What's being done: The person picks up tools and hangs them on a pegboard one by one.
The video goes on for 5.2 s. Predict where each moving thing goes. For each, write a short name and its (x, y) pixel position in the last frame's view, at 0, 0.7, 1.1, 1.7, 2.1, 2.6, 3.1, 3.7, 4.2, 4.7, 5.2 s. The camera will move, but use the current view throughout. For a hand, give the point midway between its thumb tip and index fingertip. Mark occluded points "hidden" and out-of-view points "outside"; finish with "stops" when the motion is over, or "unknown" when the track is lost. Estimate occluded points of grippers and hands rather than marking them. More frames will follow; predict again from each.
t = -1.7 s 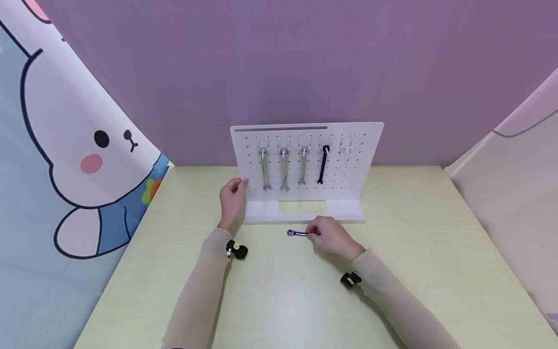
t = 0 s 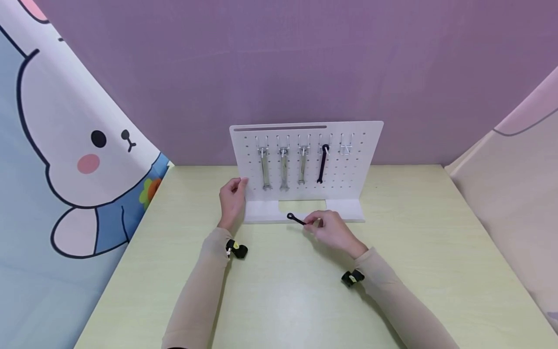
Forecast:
black combination wrench: (307, 224) (309, 219) (311, 216) (316, 213) (319, 209) (325, 203) (330, 199) (335, 195) (342, 188) (348, 181) (348, 179)
right hand: (302, 227) (305, 221) (307, 218) (312, 212) (315, 207) (321, 201) (327, 196) (333, 191) (339, 184) (346, 177) (346, 174)

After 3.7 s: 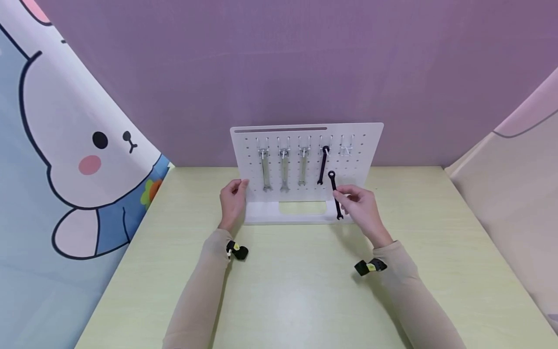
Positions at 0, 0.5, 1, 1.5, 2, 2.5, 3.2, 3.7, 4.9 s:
black combination wrench: (336, 196) (343, 189) (349, 183) (349, 181) (348, 178) (346, 178) (345, 175) (344, 173) (344, 169)
right hand: (333, 192) (340, 186) (346, 178) (347, 176) (345, 174) (344, 173) (342, 170) stops

